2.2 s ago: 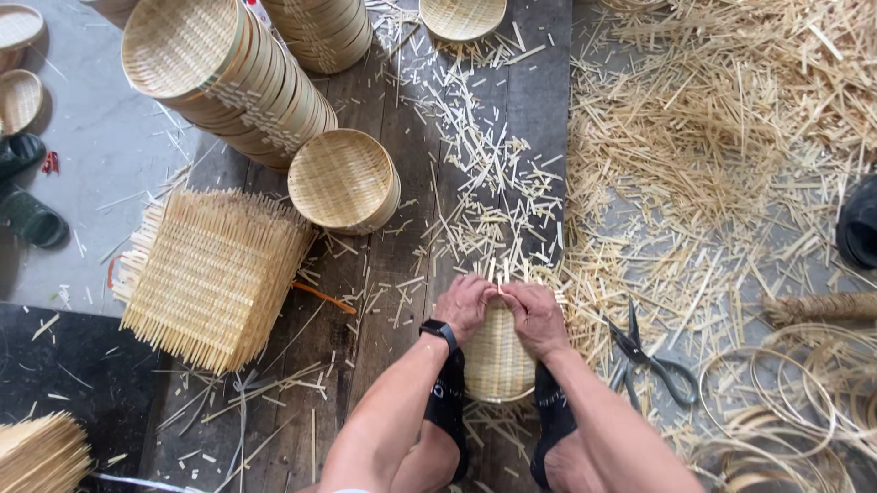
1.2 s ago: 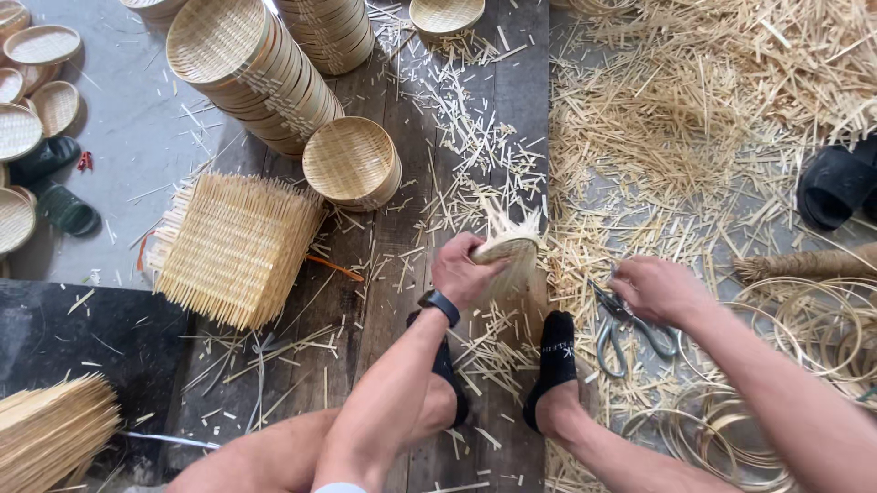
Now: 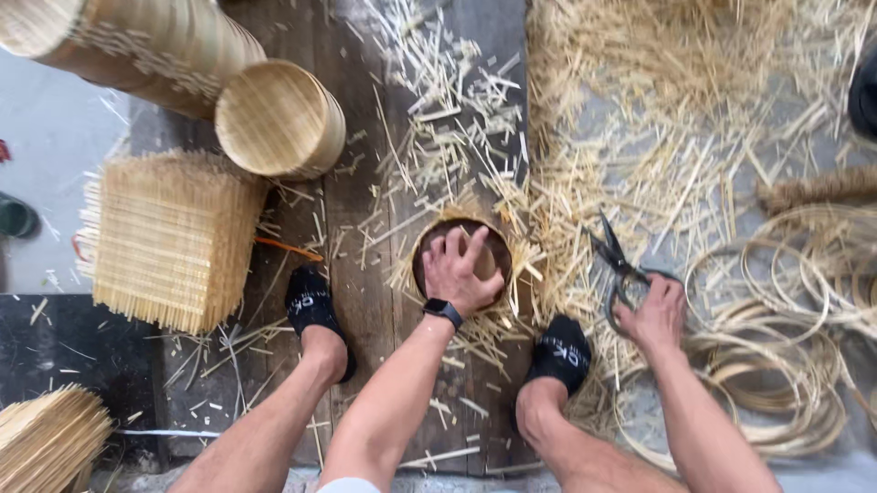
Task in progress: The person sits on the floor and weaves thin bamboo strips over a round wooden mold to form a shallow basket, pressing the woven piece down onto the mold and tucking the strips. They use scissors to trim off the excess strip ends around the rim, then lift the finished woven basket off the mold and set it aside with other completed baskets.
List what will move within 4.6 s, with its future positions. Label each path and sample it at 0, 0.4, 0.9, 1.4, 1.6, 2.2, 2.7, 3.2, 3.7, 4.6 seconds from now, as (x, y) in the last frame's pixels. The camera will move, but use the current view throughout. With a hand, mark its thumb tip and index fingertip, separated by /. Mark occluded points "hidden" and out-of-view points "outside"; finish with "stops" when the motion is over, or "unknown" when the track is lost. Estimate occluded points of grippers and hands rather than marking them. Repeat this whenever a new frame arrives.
shallow woven bamboo basket: (463, 263) (471, 258) (493, 265) (493, 266) (494, 265) (498, 271) (496, 269) (495, 262) (491, 259) (498, 273)
round dark wooden mold: (463, 263) (473, 258) (495, 264) (497, 265) (497, 266) (502, 272) (501, 271) (498, 262) (494, 259) (502, 275)
large metal scissors: (625, 271) (630, 286) (591, 308) (583, 270) (572, 262) (576, 265) (565, 254) (575, 245) (562, 231) (562, 249)
left hand: (496, 274)/(484, 228) (507, 273)/(452, 225) (536, 272)/(467, 236) (532, 283)/(477, 232) (522, 291)/(488, 229) (516, 312)/(517, 239) (524, 300)/(510, 237) (512, 292)/(502, 227) (517, 275)/(460, 237) (519, 313)/(510, 249)
right hand: (620, 308)/(653, 278) (622, 317)/(641, 303) (579, 335)/(607, 307) (588, 286)/(612, 277) (594, 274)/(607, 272) (581, 291)/(615, 273) (595, 267)/(607, 259) (598, 254)/(607, 248) (588, 248)/(598, 232) (588, 260)/(603, 250)

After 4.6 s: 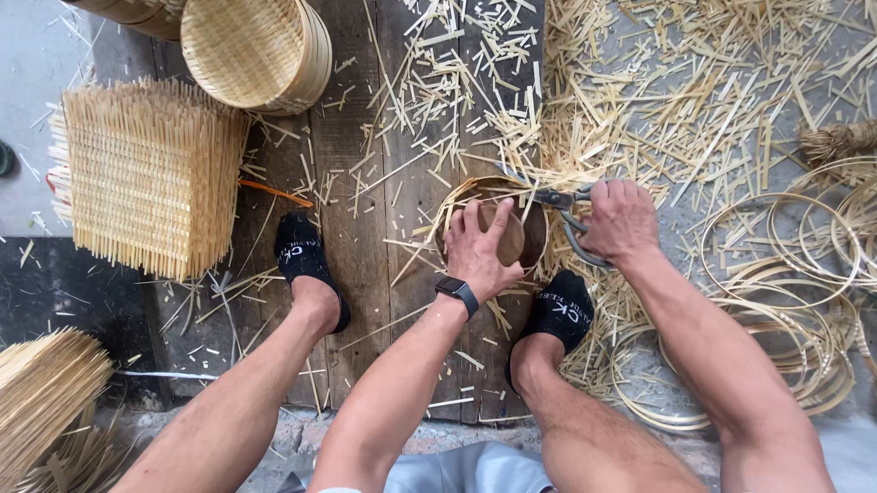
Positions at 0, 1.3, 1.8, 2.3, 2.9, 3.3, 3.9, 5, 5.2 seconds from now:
round dark wooden mold: (499, 230) (485, 225) (487, 237) (487, 233) (485, 223) (483, 219) (501, 235) (496, 240) (497, 227)
large metal scissors: (565, 203) (567, 203) (548, 207) (567, 210) (611, 190) (647, 252) (608, 167) stops
left hand: (515, 270)/(509, 201) (501, 258)/(496, 190) (479, 277)/(513, 217) (502, 273)/(503, 195) (501, 257)/(512, 185) (501, 219)/(450, 165) (503, 175)/(496, 175) (456, 222)/(447, 221) (447, 209)/(448, 209)
right hand: (592, 215)/(609, 204) (589, 210)/(602, 199) (571, 225)/(596, 208) (582, 228)/(592, 205) (607, 203)/(635, 204) (634, 274)/(655, 263) (567, 212)/(579, 199) (543, 232)/(542, 232) (549, 227)/(542, 224)

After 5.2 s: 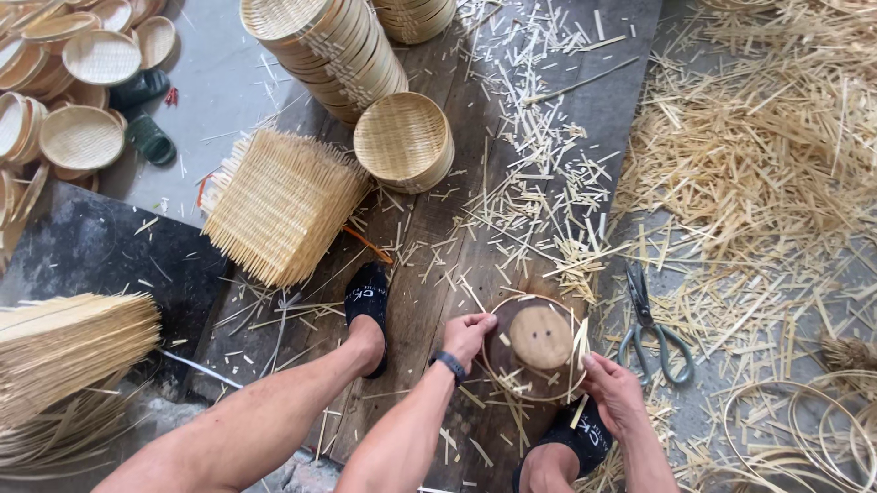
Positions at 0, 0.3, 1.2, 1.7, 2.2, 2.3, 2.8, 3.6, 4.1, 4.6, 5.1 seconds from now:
shallow woven bamboo basket: (534, 348) (542, 330) (524, 331) outside stops
round dark wooden mold: (537, 344) (535, 327) (578, 359) (614, 378) (520, 323) (524, 323) (529, 316) (529, 316) hidden hidden hidden
woven bamboo mat: hidden hidden hidden hidden hidden hidden (273, 201) (256, 218) (529, 326) (518, 334) (518, 336)
left hand: (497, 315)/(497, 314) (514, 344)/(513, 344) (493, 294)/(497, 291) (483, 253)/(489, 250) (445, 272)/(437, 254) (382, 241)/(352, 204) (303, 257)/(289, 235) (258, 244)/(256, 220) (501, 384)/(524, 366) (471, 317)/(465, 306) (488, 383)/(525, 341)
right hand: (582, 359)/(576, 356) (570, 355)/(568, 362) (604, 377)/(597, 346) (637, 402)/(631, 373) (557, 348)/(548, 352) (560, 356)/(554, 367) (569, 356)/(563, 355) (564, 357)/(558, 355) (568, 339)/(572, 333) (561, 350)/(570, 342) (560, 354)/(568, 347)

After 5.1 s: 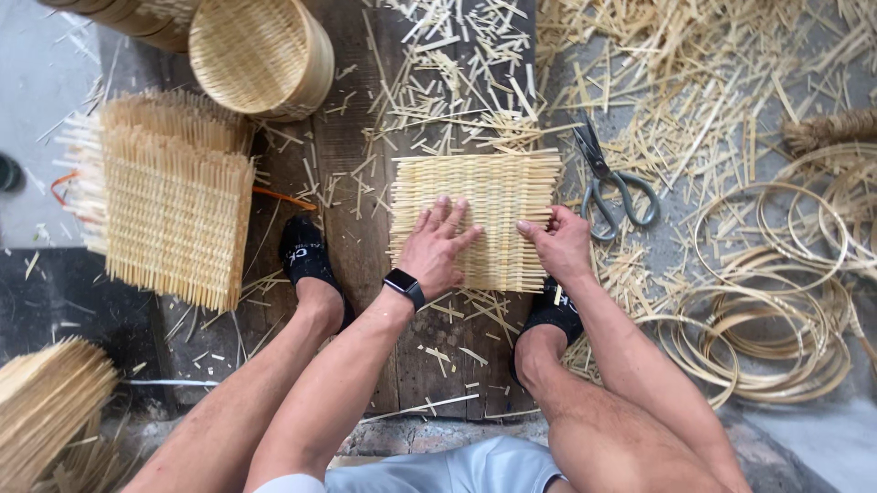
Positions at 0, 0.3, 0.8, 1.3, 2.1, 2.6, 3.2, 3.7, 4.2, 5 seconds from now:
thin bamboo hoop: hidden hidden (717, 197) (534, 238) (536, 175) (526, 206) (526, 181) (474, 212) (477, 226) (472, 216)
bundle of woven bamboo mats: (52, 404) (52, 404) (52, 404) (52, 404) outside (25, 406) (47, 400) stops
left hand: (458, 280)/(482, 224) (456, 289)/(473, 237) (528, 231)/(513, 170) (432, 168)/(427, 207) outside outside (50, 267)/(31, 258) (378, 160)/(398, 181) (400, 167)/(417, 193) (418, 210)/(411, 202)
right hand: (521, 225)/(528, 214) (576, 222)/(595, 211) (733, 250)/(730, 233) (610, 141)/(611, 183) (588, 77)/(579, 116) (565, 96)/(551, 131) (593, 99)/(590, 144) (570, 133)/(537, 173) (557, 166)/(532, 195) (527, 206)/(530, 198)

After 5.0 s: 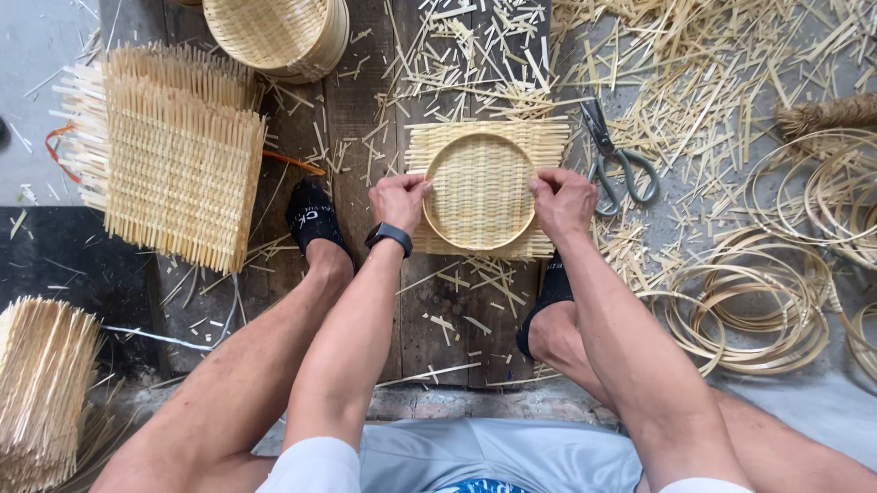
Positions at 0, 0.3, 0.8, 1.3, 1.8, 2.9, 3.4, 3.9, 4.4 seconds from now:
round dark wooden mold: hidden hidden hidden hidden hidden hidden (481, 175) (494, 182) (493, 190)
large metal scissors: (608, 153) (608, 153) (608, 153) (608, 153) (608, 153) (608, 153) (600, 150) (613, 218) (576, 189)
woven bamboo mat: (484, 189) (484, 189) (484, 189) (487, 179) (508, 171) (518, 154) (486, 174) (496, 178) (496, 185)
thin bamboo hoop: (480, 190) (479, 191) (484, 183) (486, 187) (496, 183) (513, 158) (483, 175) (494, 182) (493, 188)
left hand: (426, 183)/(420, 175) (427, 180)/(419, 174) (433, 173)/(424, 166) (440, 160)/(427, 145) (485, 131)/(485, 123) (508, 176)/(500, 157) (520, 205)/(473, 139) (518, 216)/(520, 160) (506, 222)/(493, 159)
right hand: (535, 182)/(538, 174) (536, 176)/(539, 169) (536, 172)/(542, 163) (503, 186)/(529, 128) (455, 242)/(456, 182) (700, 180)/(714, 187) (595, 195)/(619, 171) (592, 230)/(617, 228) (594, 200)/(607, 195)

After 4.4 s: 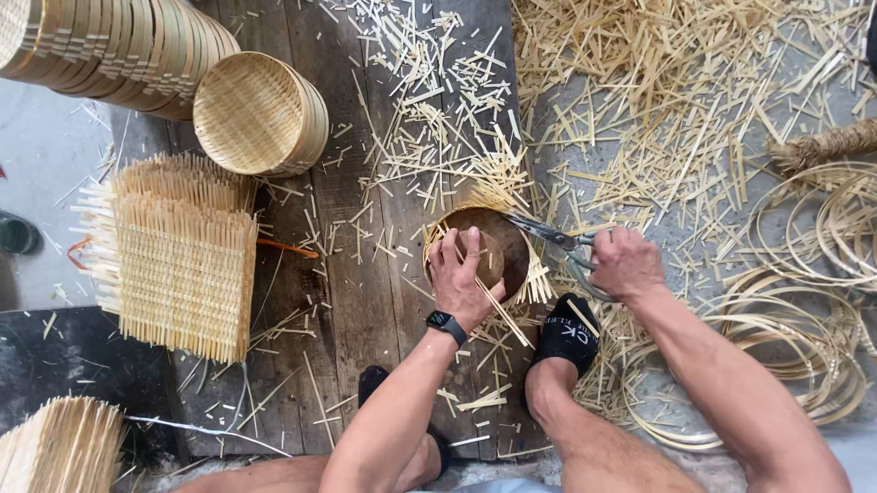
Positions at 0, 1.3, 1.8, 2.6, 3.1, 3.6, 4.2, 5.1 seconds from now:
round dark wooden mold: (481, 255) (477, 260) (480, 254) (466, 264) (472, 266) (474, 264) (482, 268) (493, 282)
large metal scissors: (567, 244) (554, 241) (552, 230) (537, 235) (538, 242) (553, 240) (543, 234) (624, 210)
woven bamboo mat: (481, 253) (477, 258) (479, 254) (463, 263) (472, 265) (473, 264) (482, 268) (494, 280)
thin bamboo hoop: (481, 253) (477, 258) (479, 255) (464, 263) (472, 265) (474, 264) (482, 268) (495, 280)
left hand: (499, 283)/(476, 227) (499, 287)/(458, 228) (496, 280)/(475, 219) (499, 282)/(459, 230) (482, 308)/(493, 245) (486, 303)/(493, 241) (488, 309)/(501, 246) (492, 220)/(481, 217)
right hand: (588, 250)/(602, 245) (584, 244)/(593, 241) (565, 244)/(591, 236) (555, 258)/(577, 234) (562, 248)/(582, 244) (575, 243)/(589, 240) (571, 239)/(582, 236) (530, 261)/(537, 259)

